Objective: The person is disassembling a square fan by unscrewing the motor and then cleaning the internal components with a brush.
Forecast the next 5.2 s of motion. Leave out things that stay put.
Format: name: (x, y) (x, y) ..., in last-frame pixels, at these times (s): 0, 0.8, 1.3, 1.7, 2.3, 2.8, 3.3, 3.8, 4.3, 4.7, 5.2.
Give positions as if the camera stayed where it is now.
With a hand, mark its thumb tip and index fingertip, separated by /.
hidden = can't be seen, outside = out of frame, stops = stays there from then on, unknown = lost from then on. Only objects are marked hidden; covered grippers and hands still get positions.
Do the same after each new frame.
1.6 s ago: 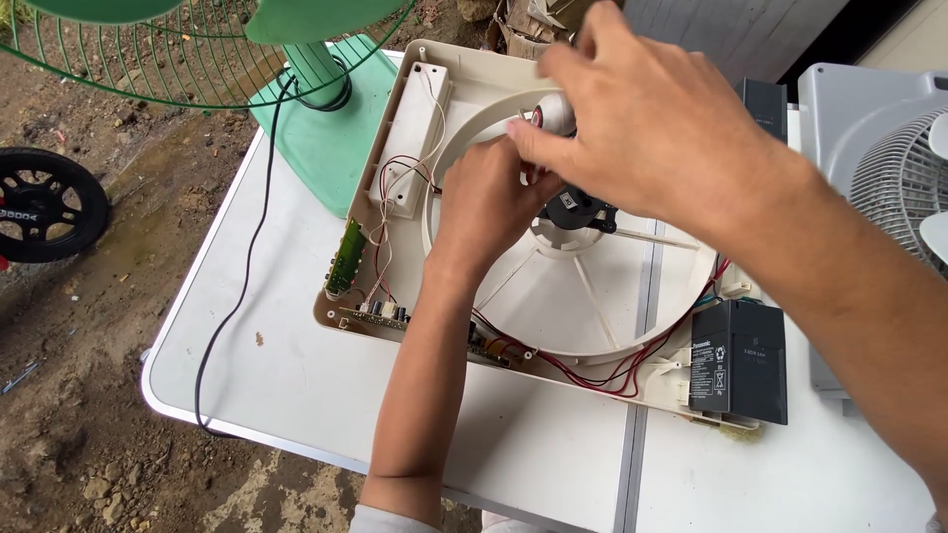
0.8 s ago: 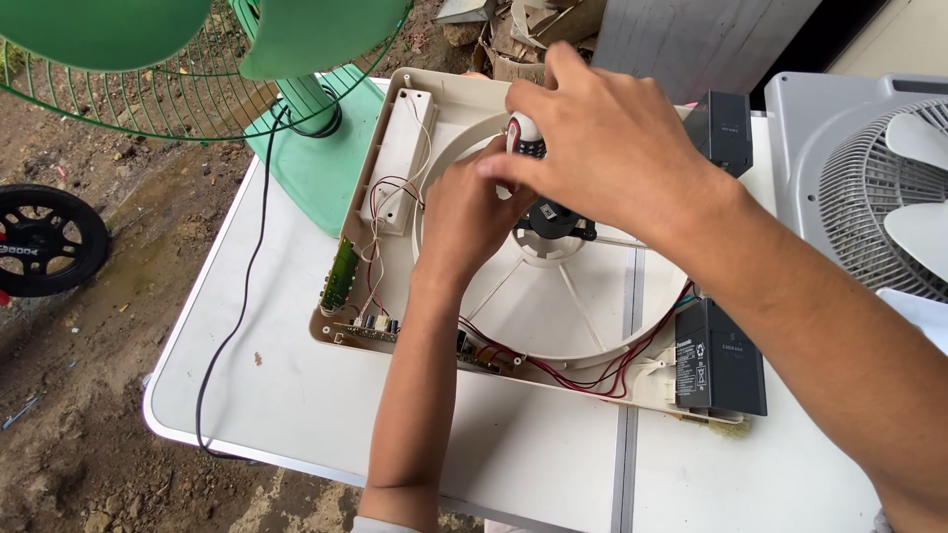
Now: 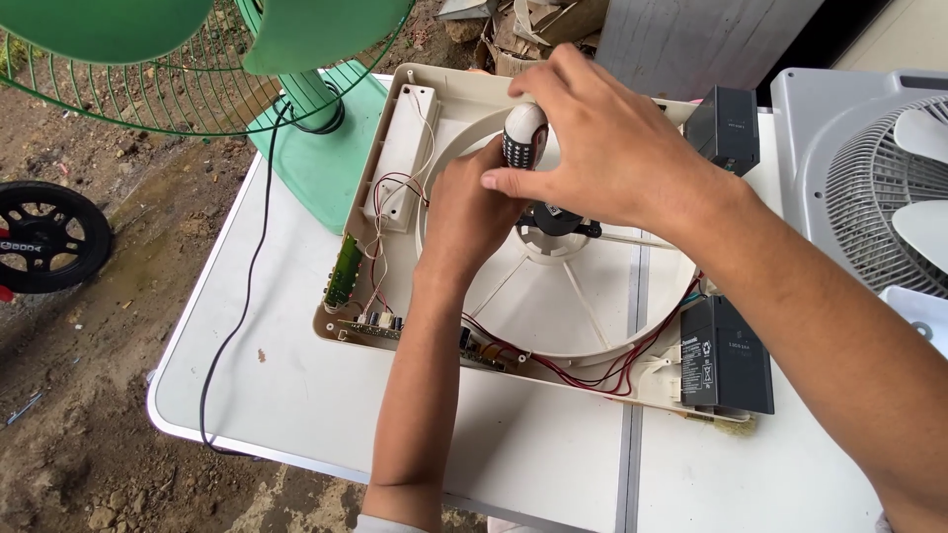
flag-patterned screwdriver: (521, 145) (489, 139) (479, 132) (489, 138) (534, 151) (552, 130) (550, 130) (559, 134) (557, 141) (569, 132) (560, 121)
small metal screw: hidden (514, 219) (721, 185) (926, 327) hidden hidden hidden hidden hidden hidden hidden
left hand: (515, 183)/(515, 167) (525, 169)/(494, 163) (535, 152)/(498, 151) (544, 162)/(511, 164) (547, 169)/(528, 169) (481, 224)/(507, 188) (478, 234)/(501, 234) stops
right hand: (493, 182)/(518, 98) (515, 215)/(515, 201) (746, 183)/(725, 180) (938, 332)/(925, 321) (522, 185)/(531, 89) (538, 131)/(566, 93) (536, 133)/(565, 92) (545, 137)/(575, 99) (546, 149)/(573, 110) (557, 139)/(590, 99) (547, 120)/(581, 90)

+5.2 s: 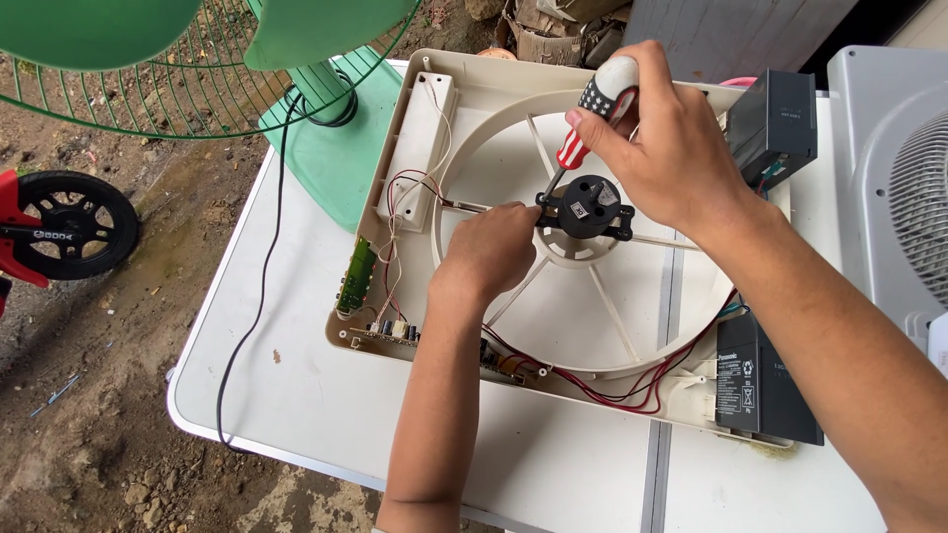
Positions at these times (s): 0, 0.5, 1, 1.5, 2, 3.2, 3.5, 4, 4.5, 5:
flag-patterned screwdriver: (590, 118) (570, 127) (584, 127) (572, 146) (569, 158) (549, 147) (541, 147) (519, 133) (496, 131) (484, 124)
small metal screw: hidden hidden hidden hidden hidden hidden hidden (539, 207) (537, 199) (694, 143)
left hand: (502, 240)/(524, 243) (501, 237)/(523, 244) (502, 238)/(519, 244) (500, 240)/(521, 243) (501, 240)/(519, 243) (572, 160)/(526, 166) (554, 171)/(536, 141) (554, 150)/(517, 154) (537, 145)/(496, 141) (536, 138)/(496, 138)
right hand: (575, 118)/(615, 83) (558, 146)/(574, 109) (568, 108)/(616, 95) (565, 85)/(604, 89) (558, 109)/(599, 89) (521, 186)/(536, 119) (572, 173)/(497, 121) (548, 201)/(542, 191) (558, 194)/(552, 207) (706, 159)/(691, 146)

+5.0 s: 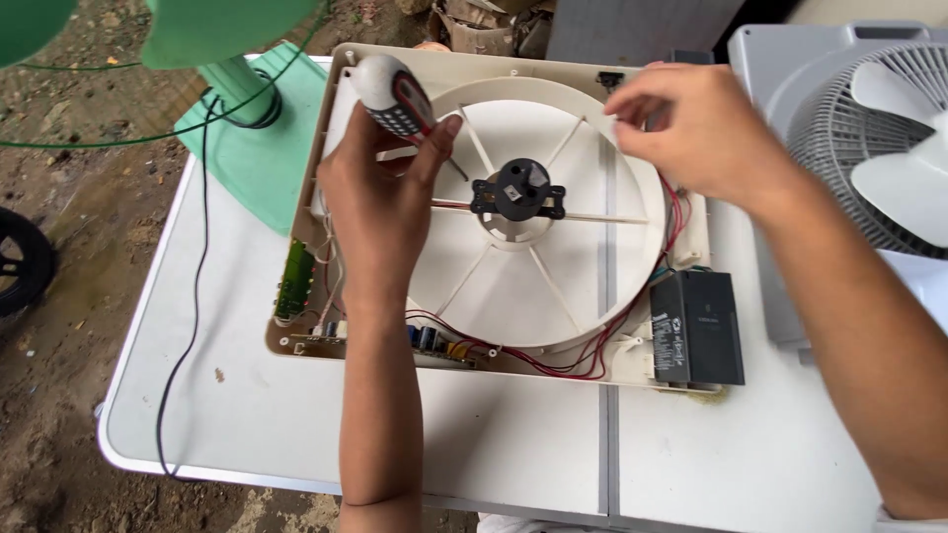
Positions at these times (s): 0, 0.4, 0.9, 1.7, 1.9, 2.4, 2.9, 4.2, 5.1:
flag-patterned screwdriver: (404, 113) (497, 135) (766, 180) (721, 172) (720, 179) (722, 182) (728, 184) hidden hidden
black fan motor with bracket: (518, 191) (518, 191) (518, 191) (508, 151) (439, 117) (429, 143) (458, 169) (484, 172) (481, 174)
small metal screw: (612, 121) (884, 305) hidden hidden hidden hidden hidden hidden hidden
left hand: (457, 123)/(420, 127) (551, 150)/(511, 136) (804, 239)/(754, 181) (529, 155)/(504, 122) (442, 94)/(433, 90) (403, 94)/(439, 117) (449, 135)/(464, 148) (496, 161)/(472, 145) (489, 144)/(464, 149)
right hand: (624, 135)/(609, 124) (898, 278)/(886, 260) (717, 219)/(724, 204) (704, 208)/(724, 219) (703, 215)/(718, 222) (704, 218)/(712, 225) (720, 221)/(734, 220) (478, 211)/(485, 160) (484, 211)/(503, 172)

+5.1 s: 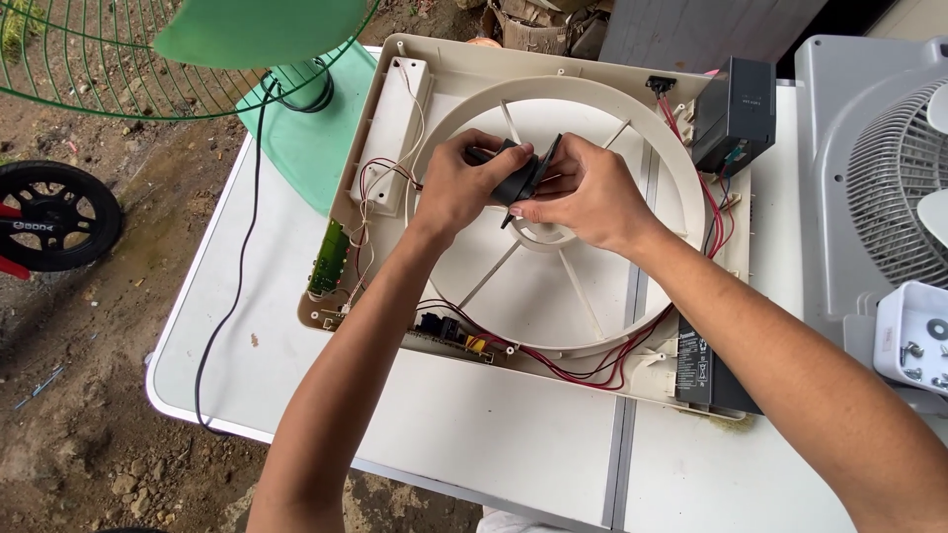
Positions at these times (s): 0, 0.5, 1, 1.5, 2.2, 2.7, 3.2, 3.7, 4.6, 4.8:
black fan motor with bracket: (520, 175) (526, 177) (544, 199) (551, 201) (548, 193) (551, 215) (566, 208) (558, 202) (553, 214) (553, 214)
left hand: (531, 145)/(505, 148) (495, 158)/(514, 145) (513, 203)/(521, 152) (543, 248)/(536, 189) (534, 216)/(517, 176) (532, 213)/(536, 186) (605, 249)/(532, 140) (601, 241)/(538, 174) (528, 226)/(536, 167) (529, 225)/(535, 167)
right hand: (519, 212)/(542, 174) (529, 212)/(543, 168) (545, 239)/(534, 170) (552, 243)/(545, 177) (566, 156)/(556, 178) (542, 193)/(537, 185) (559, 169)/(557, 179) (558, 167)/(550, 171) (534, 166)/(531, 211) (536, 166)/(540, 212)

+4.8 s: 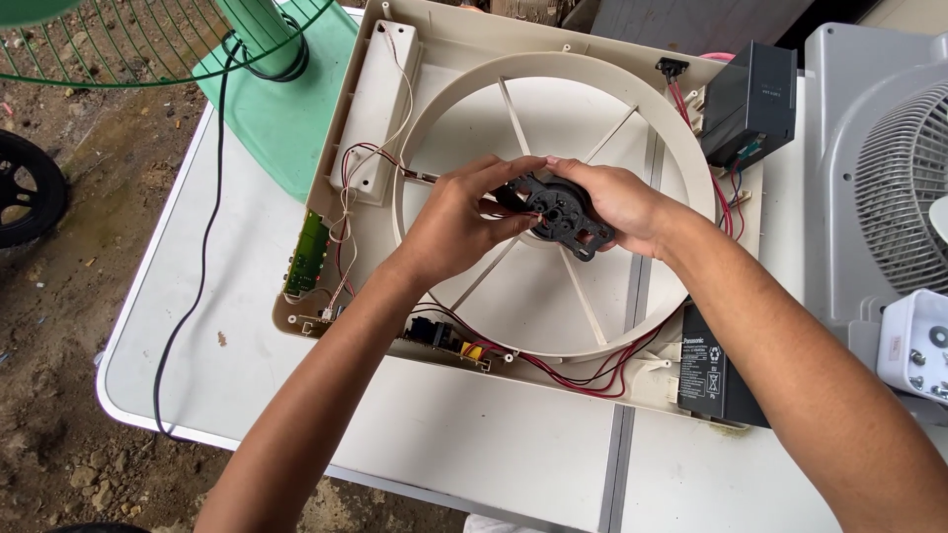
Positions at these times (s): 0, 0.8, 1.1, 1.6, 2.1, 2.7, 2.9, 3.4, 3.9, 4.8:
black fan motor with bracket: (560, 210) (563, 202) (565, 208) (553, 191) (541, 207) (525, 211) (531, 211) (529, 225) (536, 231) (551, 199)
left hand: (534, 222)/(544, 158) (539, 221)/(547, 159) (525, 192)/(542, 160) (508, 202)/(524, 166) (544, 273)/(539, 155) (523, 236)/(530, 165) (523, 237)/(531, 167) (524, 247)/(540, 184) (524, 258)/(536, 200) (527, 236)/(549, 164)
right hand: (543, 155)/(544, 206) (573, 154)/(546, 173) (562, 164)/(551, 185) (575, 177)/(556, 137) (542, 231)/(535, 165) (532, 239)/(513, 171) (530, 233)/(532, 179) (529, 247)/(538, 200) (551, 266)/(524, 198) (549, 246)/(540, 173)

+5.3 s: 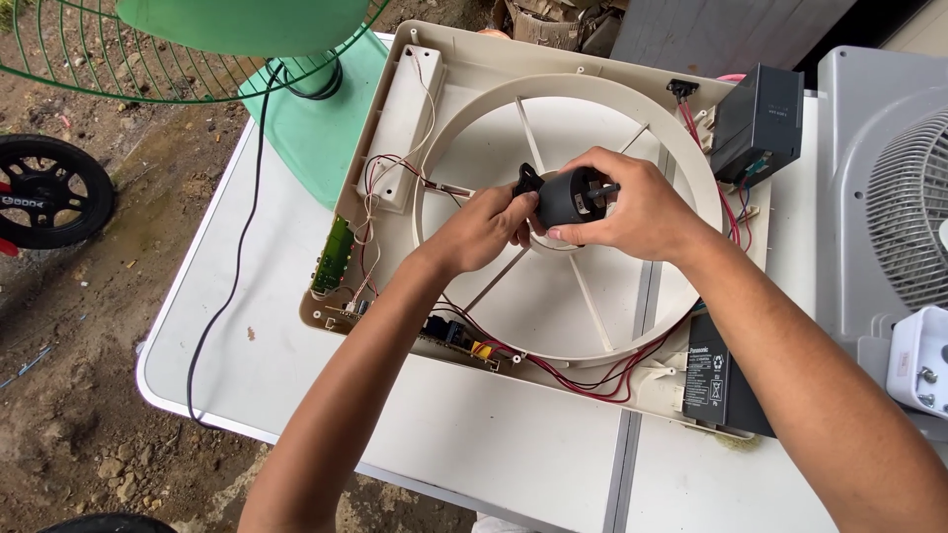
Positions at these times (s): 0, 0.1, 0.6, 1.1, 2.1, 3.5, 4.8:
black fan motor with bracket: (567, 200) (567, 202) (560, 193) (565, 196) (563, 198) (558, 226) (559, 215)
left hand: (541, 194)/(541, 228) (540, 184)/(533, 234) (567, 225)/(550, 183) (567, 244)/(551, 165) (562, 255)/(537, 150) (577, 264)/(560, 185) (574, 254)/(564, 172)
right hand: (559, 239)/(560, 177) (557, 241)/(557, 182) (560, 199)/(558, 166) (564, 179)/(559, 175) (562, 198)/(556, 172) (535, 264)/(557, 214) (571, 251)/(561, 211)

